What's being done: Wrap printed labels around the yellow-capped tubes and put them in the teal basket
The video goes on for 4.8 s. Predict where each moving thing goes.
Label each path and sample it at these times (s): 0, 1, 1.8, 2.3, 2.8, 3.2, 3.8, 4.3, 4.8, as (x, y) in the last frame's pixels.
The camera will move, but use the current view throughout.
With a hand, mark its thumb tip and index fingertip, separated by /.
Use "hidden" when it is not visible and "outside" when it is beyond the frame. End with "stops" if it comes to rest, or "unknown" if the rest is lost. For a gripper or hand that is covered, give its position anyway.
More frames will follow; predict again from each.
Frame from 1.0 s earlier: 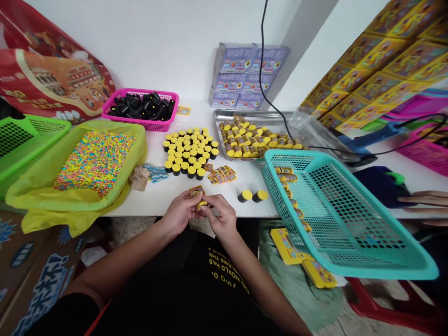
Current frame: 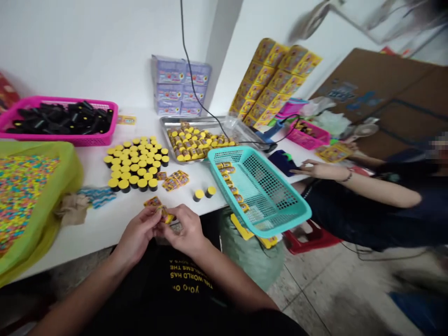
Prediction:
yellow-capped tube with printed label: (167, 216) (234, 179) stops
yellow-capped black tube: (199, 195) (199, 195) (199, 195) (199, 195) (199, 195) (197, 196) (167, 214) (162, 213) (160, 213)
printed label sleeve: hidden hidden hidden (152, 202) (158, 201) (159, 206) (158, 218) (155, 218) (153, 226)
small stack of printed labels: (152, 203) (152, 203) (152, 203) (153, 203) (161, 206) (151, 202) stops
left hand: (161, 212)/(162, 210) (109, 201)/(98, 197) (150, 204)/(146, 204) (147, 202)/(149, 207) (157, 203)/(157, 206) (161, 208)/(155, 213) (162, 220)/(160, 221) (163, 222)/(159, 218) (158, 217)/(158, 215)
right hand: (165, 224)/(164, 214) (235, 183)/(235, 176) (174, 209)/(177, 212) (156, 197)/(159, 198) (162, 204)/(166, 202) (193, 197)/(195, 191) (162, 211)/(167, 203) (156, 210)/(164, 204) (155, 208)/(163, 202)

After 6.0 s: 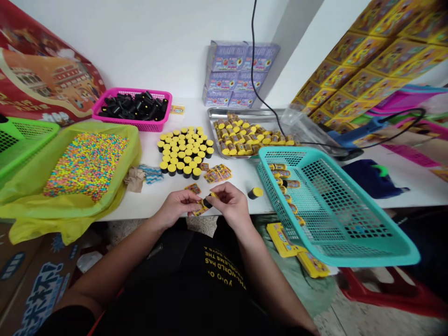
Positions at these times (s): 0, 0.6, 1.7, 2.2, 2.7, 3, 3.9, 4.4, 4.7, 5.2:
yellow-capped black tube: (209, 201) (204, 205) (203, 203) (202, 202) stops
printed label sleeve: (199, 209) (199, 213) (197, 207) (199, 200) (199, 197) stops
left hand: (202, 206)/(202, 202) (202, 204)/(203, 201) (203, 199)/(199, 200) (199, 192)/(199, 192) (197, 190)/(200, 192) (198, 191)/(200, 193) (199, 192)/(201, 197) (201, 193)/(202, 199) (199, 191)/(201, 193) (200, 193)/(200, 198)
right hand: (205, 197)/(213, 194) (202, 199)/(204, 198) (200, 207)/(202, 196) (200, 209)/(203, 194) (200, 208)/(200, 194) (200, 208)/(198, 197) (202, 208)/(198, 200) (203, 207)/(200, 199) (204, 205)/(205, 193) (203, 206)/(200, 201)

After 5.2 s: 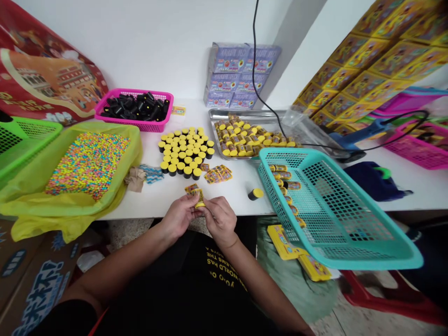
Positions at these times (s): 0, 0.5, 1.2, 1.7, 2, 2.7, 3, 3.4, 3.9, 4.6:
yellow-capped black tube: (199, 200) (200, 200) (202, 199) (200, 200) (199, 201) (313, 190) (295, 191) stops
printed label sleeve: (199, 196) (200, 197) (202, 196) (200, 196) (197, 197) (313, 190) (295, 191) stops
left hand: (200, 193)/(200, 198) (202, 191)/(201, 197) (201, 193)/(202, 196) (203, 196)/(203, 200) (203, 196)/(200, 198) (202, 193)/(198, 192) (192, 185)/(188, 189) (154, 178)/(152, 177) (186, 189)/(183, 188) (186, 184)/(187, 189)
right hand: (203, 207)/(200, 201) (203, 206)/(201, 198) (204, 206)/(202, 197) (204, 206)/(201, 202) (205, 205)/(201, 203) (313, 198)/(304, 187) (305, 193)/(301, 187) (248, 228)/(245, 221) (211, 200)/(211, 203) (201, 186)/(202, 187)

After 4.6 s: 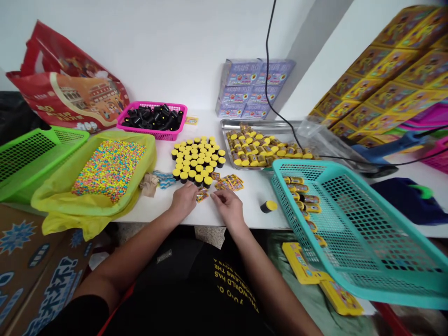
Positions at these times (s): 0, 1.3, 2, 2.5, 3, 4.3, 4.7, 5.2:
yellow-capped black tube: (268, 206) (224, 208) (219, 211) (221, 203) (218, 210) (217, 212) (215, 215) (219, 209)
printed label sleeve: (202, 195) (212, 207) (209, 213) (214, 212) (214, 221) (210, 224) (209, 220) (217, 206)
left hand: (196, 191)/(197, 196) (214, 212)/(207, 214) (215, 217)/(208, 216) (217, 213)/(216, 210) (220, 214)/(218, 211) (215, 214)/(213, 214) (212, 209)/(214, 207) (217, 200)/(216, 201)
right hand: (212, 194)/(212, 195) (226, 204)/(229, 198) (218, 205)/(221, 200) (218, 201)/(222, 198) (221, 207)/(219, 204) (220, 211)/(215, 203) (211, 217)/(212, 206) (219, 217)/(222, 202)

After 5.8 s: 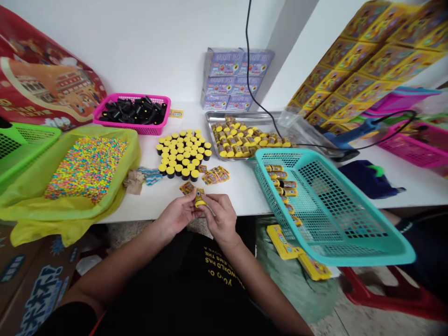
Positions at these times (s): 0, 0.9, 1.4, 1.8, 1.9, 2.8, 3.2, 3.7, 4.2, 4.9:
left hand: (198, 189)/(200, 193) (200, 190)/(203, 195) (201, 193)/(200, 197) (200, 191)/(202, 195) (200, 191)/(201, 196) (200, 193)/(201, 196) (204, 196)/(204, 201) (199, 194)/(200, 197) stops

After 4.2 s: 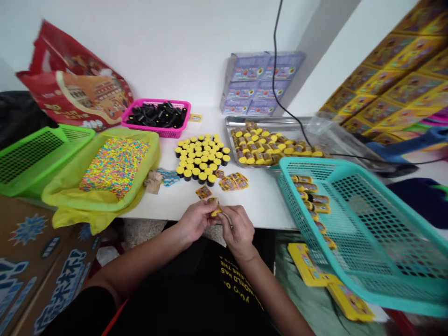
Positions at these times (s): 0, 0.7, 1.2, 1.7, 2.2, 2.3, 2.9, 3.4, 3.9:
yellow-capped black tube: (215, 209) (214, 209) (219, 211) (342, 216) (323, 218) (318, 219) stops
printed label sleeve: (214, 204) (213, 205) (215, 207) (342, 216) (323, 218) (318, 219) stops
left hand: (218, 200)/(215, 204) (217, 199)/(216, 205) (222, 205)/(214, 204) (206, 191)/(202, 196) (170, 179)/(167, 180) (166, 179)/(166, 181) (197, 192)/(197, 197) (196, 192)/(198, 195) (202, 192)/(200, 193)
right hand: (220, 215)/(216, 207) (221, 214)/(217, 205) (215, 216)/(217, 211) (339, 220)/(338, 213) (292, 228)/(292, 218) (263, 230)/(263, 224) (222, 201)/(222, 205) (207, 192)/(211, 194) (208, 191)/(211, 191)

